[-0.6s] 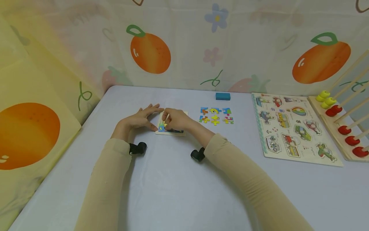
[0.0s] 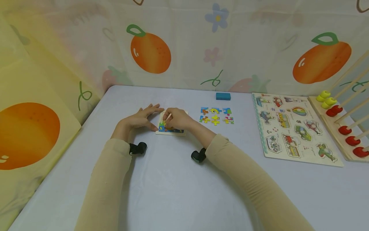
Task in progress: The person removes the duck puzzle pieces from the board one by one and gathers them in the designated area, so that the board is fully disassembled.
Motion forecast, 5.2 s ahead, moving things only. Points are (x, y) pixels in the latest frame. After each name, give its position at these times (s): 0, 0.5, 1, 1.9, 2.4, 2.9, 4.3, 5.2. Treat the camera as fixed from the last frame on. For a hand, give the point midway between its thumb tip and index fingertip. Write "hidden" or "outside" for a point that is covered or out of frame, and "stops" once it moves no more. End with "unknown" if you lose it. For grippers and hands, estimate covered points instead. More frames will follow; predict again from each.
blue and green corner puzzle piece: (163, 126) (164, 123) (173, 120) (195, 119) (200, 122) (202, 126) stops
small white prying stick: (168, 117) (171, 114) (180, 111) (202, 111) (212, 116) (208, 116) (208, 119) (208, 116)
right hand: (162, 123) (163, 119) (172, 117) (194, 115) (200, 118) (200, 122) (201, 125) (200, 121)

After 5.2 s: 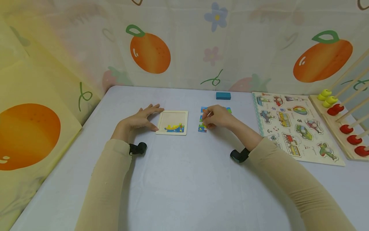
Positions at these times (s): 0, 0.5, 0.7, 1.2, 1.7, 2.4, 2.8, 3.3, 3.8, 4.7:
yellow and blue edge puzzle piece: (171, 128) (171, 128) (171, 128) (171, 128) (170, 128) (170, 128) (170, 128) (170, 128) (170, 127) (175, 121)
small white prying stick: (208, 116) (198, 115) (191, 117) (177, 118) (175, 122) (174, 122) (174, 122) (173, 121) (174, 122) (179, 115)
right hand: (200, 121) (191, 119) (184, 121) (171, 125) (168, 128) (168, 129) (168, 129) (168, 127) (169, 125) (174, 119)

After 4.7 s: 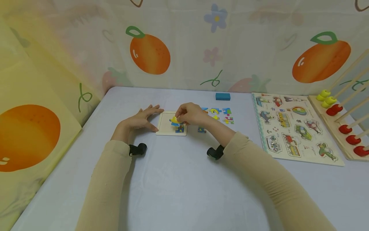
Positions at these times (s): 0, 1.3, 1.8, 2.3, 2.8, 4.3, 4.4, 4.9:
yellow and blue edge puzzle piece: (175, 122) (213, 125) (216, 129) stops
small white prying stick: (179, 116) (218, 116) (220, 121) (221, 121) (221, 120) (192, 120) (190, 120) (182, 122)
right hand: (174, 119) (211, 122) (214, 126) (213, 127) (214, 127) (187, 123) (185, 124) (178, 126)

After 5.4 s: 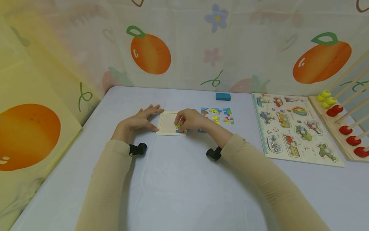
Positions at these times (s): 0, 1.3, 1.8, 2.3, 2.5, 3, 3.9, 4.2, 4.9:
blue and yellow corner puzzle piece: (179, 129) (179, 128) (180, 129) (181, 128) (183, 124) (198, 114) (223, 119) (228, 122) (231, 130)
small white prying stick: (180, 122) (180, 123) (180, 120) (182, 118) (185, 115) (200, 105) (225, 111) (231, 114) (234, 121)
right hand: (174, 128) (175, 128) (175, 128) (177, 124) (180, 121) (194, 111) (220, 116) (224, 119) (227, 126)

